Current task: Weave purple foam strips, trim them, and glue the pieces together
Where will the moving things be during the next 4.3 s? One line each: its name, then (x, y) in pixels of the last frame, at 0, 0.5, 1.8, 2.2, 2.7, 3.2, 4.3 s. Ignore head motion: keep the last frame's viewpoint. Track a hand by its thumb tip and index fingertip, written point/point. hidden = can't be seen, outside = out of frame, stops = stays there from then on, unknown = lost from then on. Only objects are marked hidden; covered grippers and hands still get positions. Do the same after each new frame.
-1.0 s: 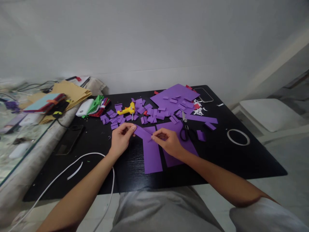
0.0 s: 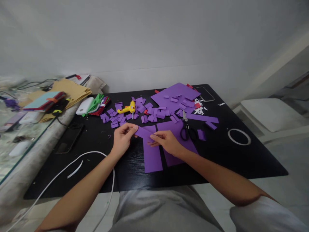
long folded purple strip: (145, 134) (147, 132) (148, 130) (150, 130) (149, 129) (150, 129) (149, 150)
left hand: (138, 127)/(137, 129) (140, 129)/(139, 131) (141, 127)/(139, 130) (140, 127)/(139, 130) (141, 127)/(139, 130) (142, 128)/(140, 131) (148, 139)/(147, 141)
right hand: (149, 136)/(149, 139) (153, 131)/(155, 132) (158, 128)/(161, 139) (161, 126)/(168, 138) (157, 126)/(158, 133) (158, 126)/(157, 127) (151, 137)/(152, 140)

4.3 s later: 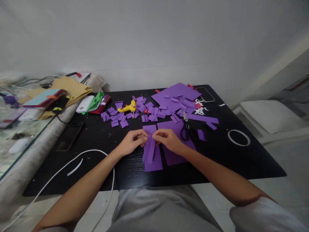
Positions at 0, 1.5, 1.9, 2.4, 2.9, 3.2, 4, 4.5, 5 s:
long folded purple strip: (149, 149) (153, 153) (160, 145) (154, 152) (153, 153) (155, 150) (150, 155) (149, 148) (151, 135)
left hand: (149, 139)/(148, 141) (150, 140)/(149, 142) (143, 137)/(142, 138) (146, 140)/(148, 140) (149, 141)/(147, 142) (145, 137)/(143, 138) (151, 141)/(149, 138) (149, 135)/(146, 133) (147, 134)/(147, 134)
right hand: (151, 137)/(152, 139) (151, 141)/(153, 142) (157, 133)/(159, 135) (152, 139)/(154, 140) (152, 141)/(152, 142) (154, 137)/(156, 139) (153, 142)/(154, 142) (153, 142)/(150, 135) (151, 136)/(153, 135)

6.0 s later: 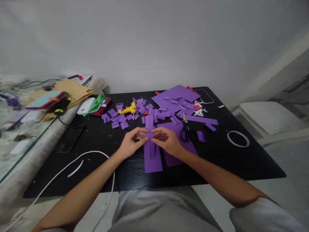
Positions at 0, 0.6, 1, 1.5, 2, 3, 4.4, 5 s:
left hand: (149, 139)/(149, 133) (149, 138)/(149, 134) (143, 132)/(141, 133) (144, 130)/(142, 133) (144, 130)/(142, 133) (142, 128)/(141, 131) (144, 129)/(142, 131) (140, 128)/(138, 129)
right hand: (151, 141)/(151, 133) (151, 139)/(151, 130) (154, 134)/(154, 131) (154, 133)/(156, 130) (154, 131)/(156, 130) (157, 129)/(157, 128) (158, 127)/(159, 127) (156, 131)/(157, 132)

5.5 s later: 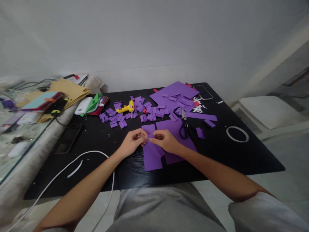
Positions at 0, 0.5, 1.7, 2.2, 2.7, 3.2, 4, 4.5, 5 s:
long folded purple strip: (156, 147) (157, 147) (155, 145) (154, 144) (153, 143) (153, 145) (151, 137) (150, 136) (148, 137)
right hand: (148, 140)/(155, 142) (149, 138)/(155, 141) (149, 136)/(156, 140) (154, 136)/(149, 131) (153, 136)/(149, 131) (154, 138)/(150, 133) (151, 134)/(155, 139) (149, 136)/(152, 134) (149, 136)/(152, 135)

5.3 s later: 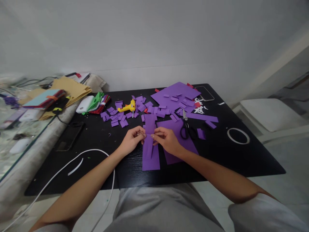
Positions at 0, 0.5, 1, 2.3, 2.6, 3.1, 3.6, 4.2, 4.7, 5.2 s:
long folded purple strip: (149, 136) (148, 136) (149, 138) (147, 148) (150, 134) (149, 132) (149, 131) (148, 128) (146, 130) (148, 132)
left hand: (148, 135)/(145, 136) (147, 135)/(145, 135) (147, 135)/(145, 136) (150, 136)/(147, 138) (150, 136)/(147, 135) (147, 131)/(144, 132) (146, 129)/(144, 133) (144, 131)/(141, 123) (143, 128)/(136, 124) (145, 132)/(139, 123)
right hand: (150, 136)/(153, 134) (150, 135)/(153, 134) (150, 136)/(152, 132) (149, 138)/(151, 139) (156, 127)/(158, 129) (153, 130)/(154, 131) (154, 129)/(154, 129) (156, 130)/(156, 122) (150, 139)/(151, 131) (150, 140)/(154, 134)

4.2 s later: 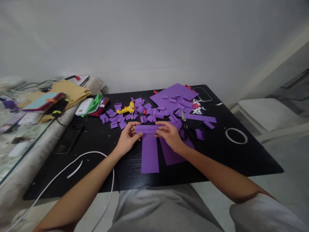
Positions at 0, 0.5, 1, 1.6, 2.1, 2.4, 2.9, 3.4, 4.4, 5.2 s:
small folded purple piece: (114, 125) (114, 125) (114, 125) (114, 125) (114, 125) (114, 125) (114, 125) (116, 126) (146, 134) (148, 138)
left hand: (144, 133)/(140, 125) (143, 130)/(135, 126) (144, 133)/(139, 124) (147, 137)/(142, 125) (148, 139)/(146, 138) (146, 136)/(145, 130) (144, 132)/(142, 129) (119, 126)/(112, 122) (146, 133)/(143, 134) (147, 136)/(145, 134)
right hand: (156, 131)/(155, 124) (150, 141)/(151, 132) (150, 141)/(154, 136) (150, 140)/(154, 133) (150, 137)/(153, 135) (151, 138)/(153, 131) (151, 137)/(153, 130) (152, 136)/(155, 131) (152, 137)/(154, 131) (150, 137)/(152, 132)

